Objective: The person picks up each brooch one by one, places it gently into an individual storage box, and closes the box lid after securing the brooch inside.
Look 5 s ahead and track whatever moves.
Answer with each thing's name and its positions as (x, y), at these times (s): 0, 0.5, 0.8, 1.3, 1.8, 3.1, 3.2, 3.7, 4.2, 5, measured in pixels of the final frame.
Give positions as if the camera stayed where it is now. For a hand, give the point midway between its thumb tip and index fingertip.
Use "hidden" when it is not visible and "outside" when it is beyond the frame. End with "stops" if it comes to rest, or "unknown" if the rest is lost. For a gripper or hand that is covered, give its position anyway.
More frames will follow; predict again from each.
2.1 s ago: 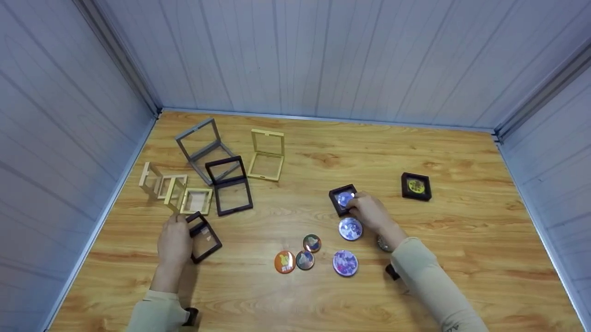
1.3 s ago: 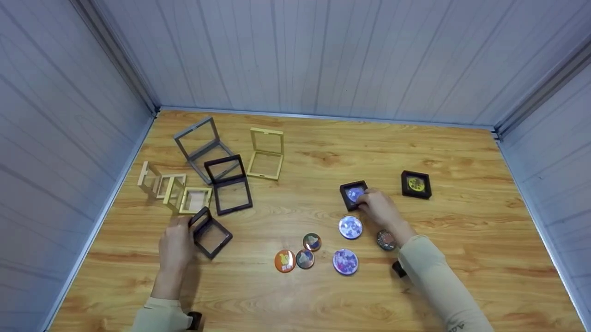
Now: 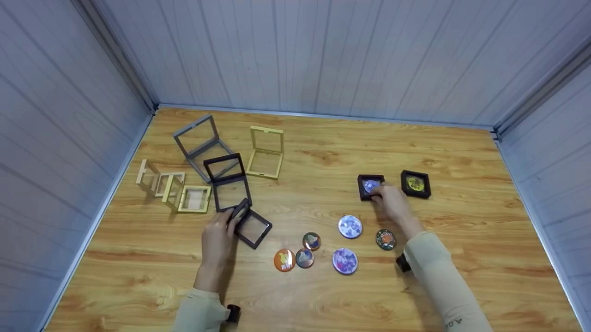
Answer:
small black box with blue brooch: (371, 187) (378, 184) (381, 182) stops
small black hinged display box: (250, 225) (261, 223) (268, 222) (276, 222) (280, 224) stops
left hand: (232, 212) (244, 210) (252, 210) (260, 209) (264, 210) stops
right hand: (366, 195) (374, 191) (375, 188) (378, 185) (379, 183) (372, 219) (373, 223) (375, 233) (376, 236) (367, 235)

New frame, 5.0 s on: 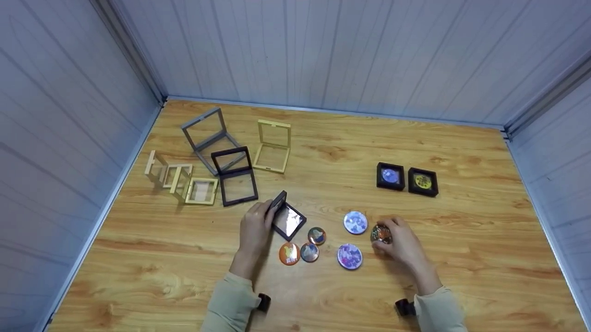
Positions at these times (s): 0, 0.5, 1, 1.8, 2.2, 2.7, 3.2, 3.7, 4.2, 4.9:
dark green and orange round brooch: (381, 235) (361, 226) (339, 220) (309, 215) (299, 215) (289, 217) stops
right hand: (372, 232) (353, 225) (330, 218) (300, 213) (290, 213) (282, 214) (279, 216) (278, 217) (283, 215) (296, 215)

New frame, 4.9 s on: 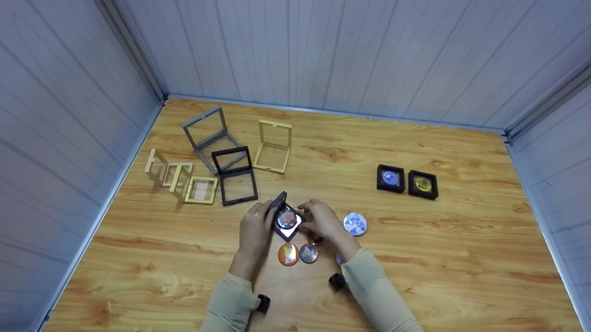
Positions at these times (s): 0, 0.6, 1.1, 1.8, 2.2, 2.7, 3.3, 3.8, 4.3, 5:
small black hinged display box: (286, 219) (287, 220) (288, 219) (287, 219) (287, 219) (288, 219) (287, 219) (287, 221) (287, 221) (300, 216)
dark green and orange round brooch: (286, 219) (286, 219) (286, 219) (286, 219) (286, 219) (286, 219) (286, 219) (287, 220) (288, 220) (300, 215)
left hand: (271, 203) (272, 204) (278, 210) (293, 226) (294, 230) (293, 232) (294, 230) (279, 218) (256, 201) (229, 170)
right hand: (296, 215) (296, 220) (296, 220) (298, 220) (298, 219) (298, 219) (298, 218) (294, 220) (291, 227) (302, 223)

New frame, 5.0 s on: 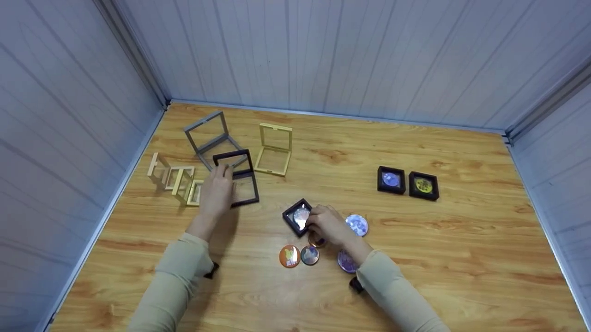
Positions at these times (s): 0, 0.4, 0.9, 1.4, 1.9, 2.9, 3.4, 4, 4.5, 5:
small black hinged display box: (301, 218) (312, 212) (324, 204) (334, 198) (341, 192) (351, 183) (355, 177) (360, 173) stops
dark green and orange round brooch: (301, 217) (312, 211) (325, 204) (335, 197) (342, 192) (352, 182) (355, 176) (359, 172) stops
larger black hinged display box: (236, 178) (236, 178) (237, 178) (237, 181) (244, 185) (266, 197) (276, 204) (286, 210) (292, 213) (292, 213)
left hand: (230, 173) (220, 154) (219, 155) (217, 160) (223, 165) (244, 178) (255, 184) (265, 187) (271, 191) (271, 191)
right hand: (303, 225) (312, 220) (324, 213) (333, 206) (338, 200) (347, 190) (351, 184) (354, 180) (355, 178) (348, 178)

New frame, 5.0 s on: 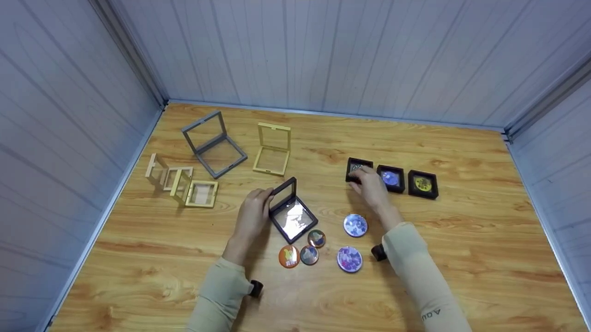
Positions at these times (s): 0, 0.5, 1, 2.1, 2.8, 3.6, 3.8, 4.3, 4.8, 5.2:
light blue and white round brooch: (356, 225) (356, 225) (354, 225) (354, 224) (338, 221) (306, 216) (301, 216) (292, 218) stops
right hand: (346, 177) (336, 195) (342, 214) (345, 223) (330, 219) (297, 213) (293, 214) (286, 215) stops

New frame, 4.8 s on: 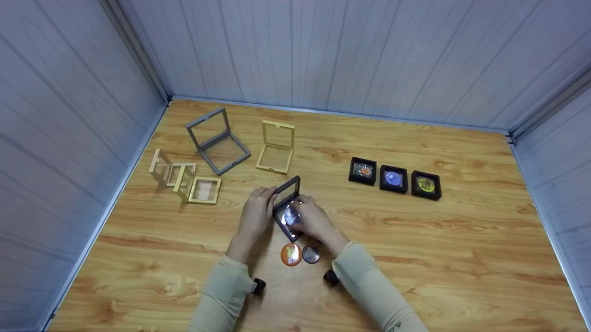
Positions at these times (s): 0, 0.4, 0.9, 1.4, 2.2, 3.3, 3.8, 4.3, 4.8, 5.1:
left hand: (274, 189) (274, 189) (274, 190) (276, 192) (286, 204) (292, 227) (292, 228) (286, 207) (277, 170) (273, 149)
right hand: (286, 215) (287, 215) (297, 214) (307, 217) (307, 216) (309, 216) (310, 213) (305, 219) stops

